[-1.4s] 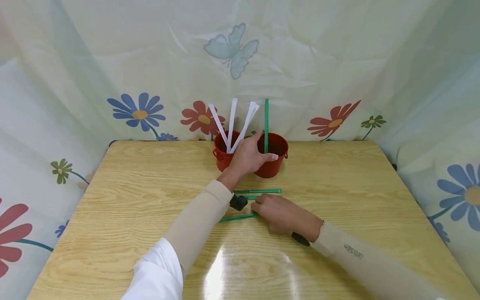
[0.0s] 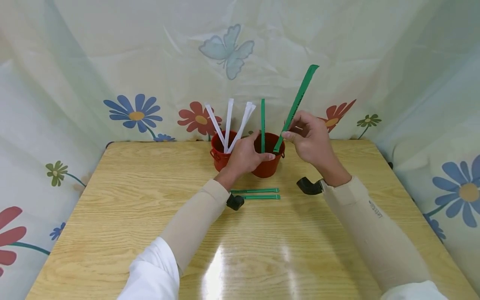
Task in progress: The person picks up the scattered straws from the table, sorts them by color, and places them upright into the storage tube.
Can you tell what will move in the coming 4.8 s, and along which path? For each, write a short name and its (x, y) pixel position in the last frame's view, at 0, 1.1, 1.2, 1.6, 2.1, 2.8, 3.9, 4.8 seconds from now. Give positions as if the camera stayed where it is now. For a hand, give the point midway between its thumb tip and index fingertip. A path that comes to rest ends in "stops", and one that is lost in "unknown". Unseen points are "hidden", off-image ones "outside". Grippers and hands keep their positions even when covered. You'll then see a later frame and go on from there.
green wrapped straw: (295, 109) (273, 119) (270, 123) (265, 127) stops
green wrapped straw: (257, 197) (257, 197) (257, 197) (257, 197) (249, 197) (241, 212) (286, 155) (287, 114)
right hand: (294, 131) (284, 136) (285, 136) (284, 154) (262, 198) (270, 207) (297, 173) (292, 136)

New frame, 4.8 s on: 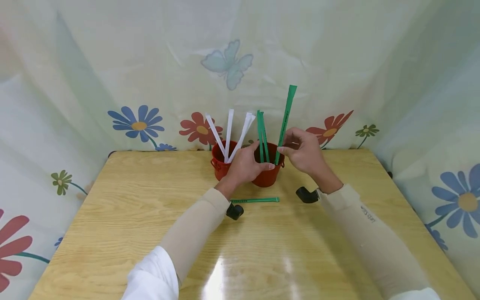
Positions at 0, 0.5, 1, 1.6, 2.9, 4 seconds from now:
green wrapped straw: (286, 124) (280, 127) (265, 137) stops
green wrapped straw: (254, 200) (254, 200) (254, 200) (248, 198) (267, 215) (298, 131)
right hand: (290, 145) (285, 147) (285, 151) (264, 202) (303, 215) (292, 160)

